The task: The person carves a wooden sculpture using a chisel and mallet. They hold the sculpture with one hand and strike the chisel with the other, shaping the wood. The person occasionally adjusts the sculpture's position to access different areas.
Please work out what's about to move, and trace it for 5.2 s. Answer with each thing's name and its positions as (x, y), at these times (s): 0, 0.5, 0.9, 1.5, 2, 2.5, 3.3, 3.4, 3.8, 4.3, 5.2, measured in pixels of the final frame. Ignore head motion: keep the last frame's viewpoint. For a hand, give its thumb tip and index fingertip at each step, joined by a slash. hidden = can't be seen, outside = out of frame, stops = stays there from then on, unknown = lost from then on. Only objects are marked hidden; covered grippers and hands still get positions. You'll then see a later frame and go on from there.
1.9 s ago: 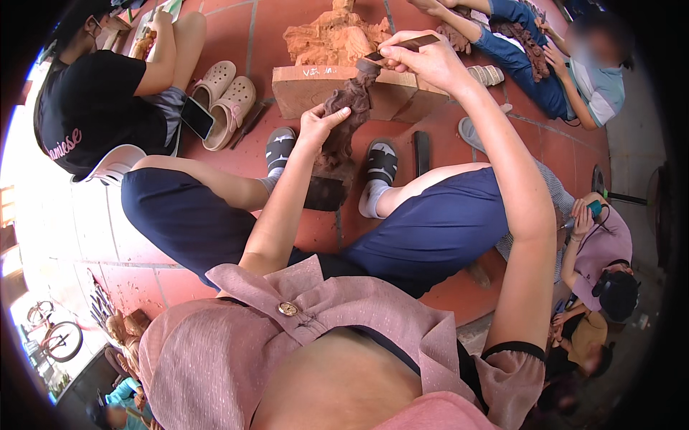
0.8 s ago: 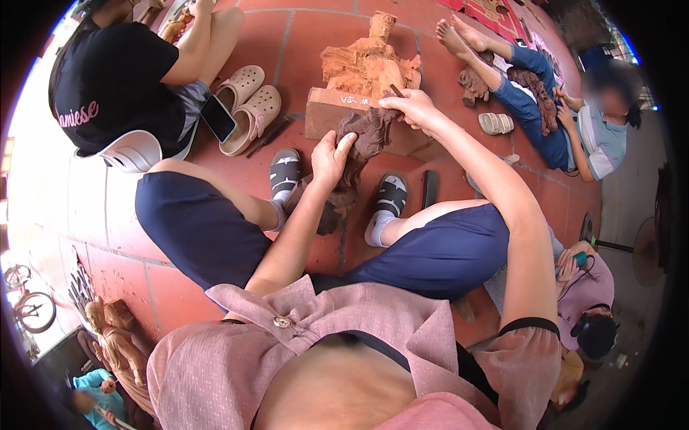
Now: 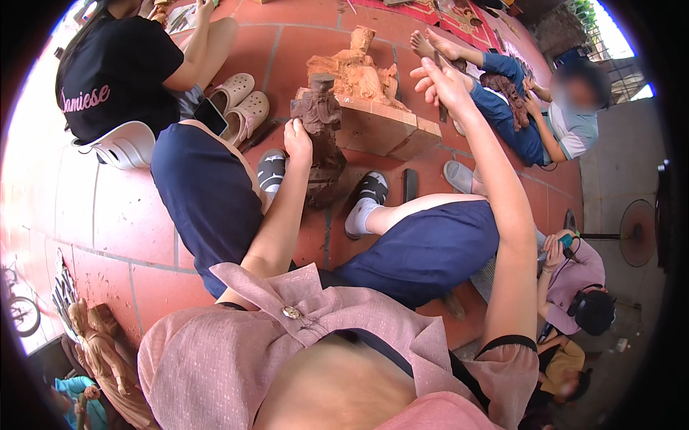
dark brown wooden statuette: (321, 138) (331, 167) (335, 177) stops
flat dark metal chisel blade: (404, 90) (422, 89) (404, 73) (377, 69) (373, 78) (373, 84) (364, 88) (372, 79) (368, 81) (375, 81) (398, 77)
left hand: (302, 117)/(300, 118) (310, 151)/(322, 129) (321, 175)/(326, 133) (372, 55)/(373, 50) (380, 67)/(378, 67) (323, 86)/(321, 84) (324, 94)/(318, 104) (325, 95)/(318, 105) (325, 96)/(318, 104) (324, 96)/(318, 105) (335, 101)/(335, 95)
right hand: (423, 61)/(413, 77) (424, 64)/(417, 82) (401, 67)/(397, 70) (372, 67)/(375, 70) (371, 78)/(373, 81) (369, 80)/(369, 84) (365, 79)/(366, 85) (370, 78)/(371, 84) (366, 80)/(367, 85) (373, 79)/(373, 84) (410, 63)/(408, 65)

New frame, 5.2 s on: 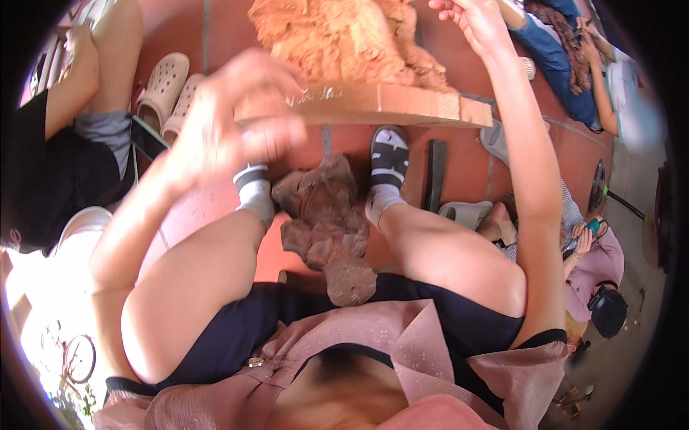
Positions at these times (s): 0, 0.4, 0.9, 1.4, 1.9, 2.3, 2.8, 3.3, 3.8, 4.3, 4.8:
dark brown wooden statuette: (326, 226) (327, 207) (329, 195) (345, 209) (345, 215) (346, 214) (345, 215) (335, 219) (333, 239) (321, 231) (237, 228)
flat dark metal chisel blade: (419, 10) (436, 7) (437, 46) (436, 49) (401, 7) outside (386, 5) outside hidden hidden hidden
left hand: (293, 138)/(294, 104) (331, 289)/(378, 275) (327, 252)/(351, 207) (337, 246)/(380, 215) (329, 244)/(376, 216) (328, 243)/(372, 218) (337, 244)/(372, 216) (331, 243)/(365, 217) (338, 243)/(378, 182) (301, 216)/(310, 174) (190, 209)/(200, 173)
right hand: outside (450, 5)/(441, 7) (439, 40)/(436, 42) (440, 41)/(433, 36) (391, 20)/(390, 16) (386, 15)/(385, 11) (382, 15)/(392, 15) outside unknown

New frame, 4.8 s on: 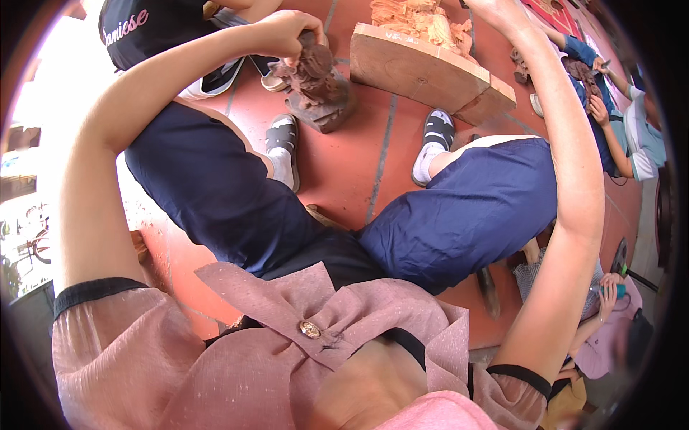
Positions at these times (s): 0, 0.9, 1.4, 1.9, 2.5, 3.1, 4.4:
dark brown wooden statuette: (314, 84) (236, 100) (279, 63) stops
flat dark metal chisel blade: hidden hidden hidden hidden (488, 46) (479, 73) (430, 42)
left hand: (289, 61)/(311, 41) (188, 86)/(206, 74) (171, 102)/(172, 97) (265, 85)/(273, 74) (374, 47)/(386, 30) (377, 62)/(388, 49) (432, 33)/(433, 29)
right hand: outside outside outside outside (489, 54)/(491, 53) (476, 80)/(481, 86) (429, 49)/(431, 45)

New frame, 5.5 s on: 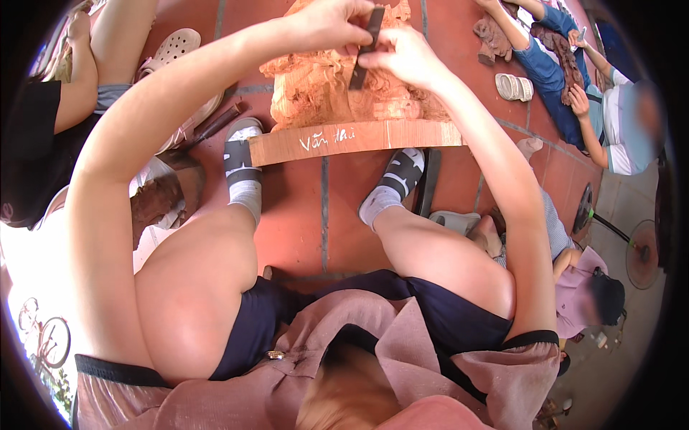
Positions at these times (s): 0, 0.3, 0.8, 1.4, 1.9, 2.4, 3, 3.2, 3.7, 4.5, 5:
flat dark metal chisel blade: (366, 48) (367, 51) (362, 50) (359, 60) (365, 61) (359, 62) (354, 63) (361, 56) (355, 62) (372, 48) (369, 69)
left hand: (365, 35)/(369, 28) (366, 38)/(371, 34) (361, 46)/(364, 41) (372, 45)/(366, 36) (381, 32)/(375, 25) (374, 46)/(368, 37) (366, 43)/(360, 33) (385, 11)/(376, 1) (368, 38)/(368, 32) (378, 27)/(375, 23) (380, 55)/(380, 47)
right hand: (361, 60)/(368, 52) (359, 63)/(370, 57) (361, 61)/(367, 54) (352, 69)/(357, 66) (354, 66)/(361, 69) (349, 71)/(355, 73) (347, 71)/(349, 69) (359, 40)/(356, 38) (344, 68)/(348, 67) (365, 56)/(377, 60) (372, 84)/(380, 77)

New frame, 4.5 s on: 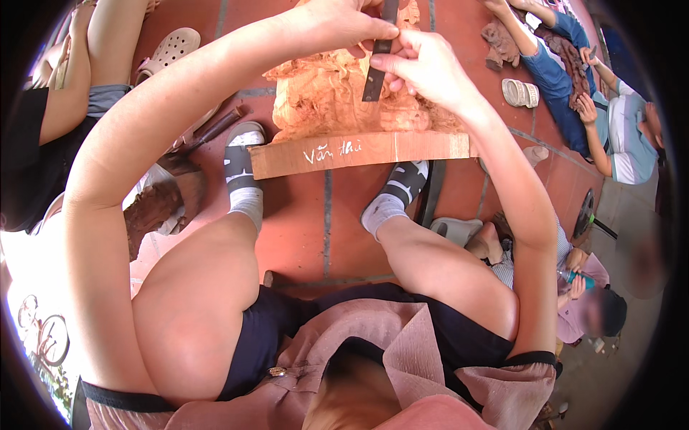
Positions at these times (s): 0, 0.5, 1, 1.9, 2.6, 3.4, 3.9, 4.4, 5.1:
flat dark metal chisel blade: (380, 52) (377, 73) (379, 65) (364, 64) (358, 55) (355, 34) (344, 69) (340, 57) (339, 52)
left hand: (387, 29)/(384, 24) (388, 58)/(389, 50) (387, 52)/(385, 43) (389, 41)/(373, 42) (372, 46)/(364, 35) (361, 29)/(359, 17) (354, 54)/(347, 39) (346, 38)/(348, 29) (351, 21)/(354, 7)
right hand: (373, 60)/(386, 65) (379, 89)/(387, 82) (375, 81)/(389, 75) (360, 85)/(377, 79) (347, 85)/(346, 72) (338, 65)/(336, 55) (324, 84)/(329, 85) (329, 68)/(332, 64) (333, 56)/(336, 50)

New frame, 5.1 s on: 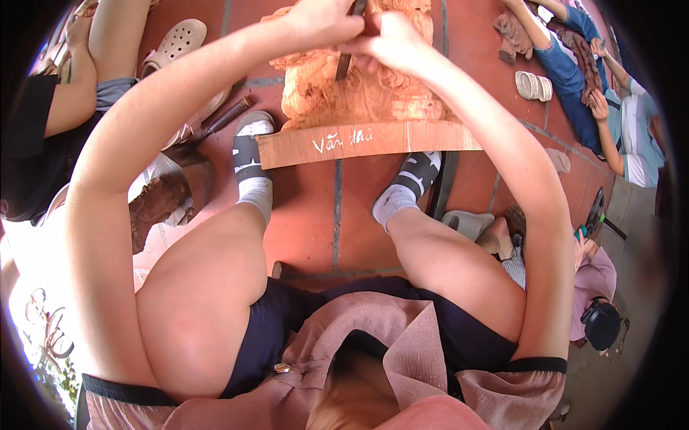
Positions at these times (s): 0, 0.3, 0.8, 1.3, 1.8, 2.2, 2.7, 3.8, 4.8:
flat dark metal chisel blade: (349, 41) (353, 42) (351, 45) (353, 48) (351, 60) (348, 53) (350, 41) (366, 39) (356, 43)
left hand: (360, 9)/outside (361, 15)/outside (361, 26)/(356, 14) (357, 32)/(354, 20) (358, 43)/(358, 29) (351, 37)/(345, 23) (365, 0)/outside (388, 14)/(373, 5) (365, 8)/(370, 13)
right hand: (342, 44)/(346, 39) (351, 42)/(352, 38) (348, 45)/(347, 46) (343, 56)/(343, 56) (341, 72)/(345, 71) (339, 64)/(344, 59) (347, 25)/(346, 14) (360, 62)/(363, 55) (351, 61)/(362, 53)

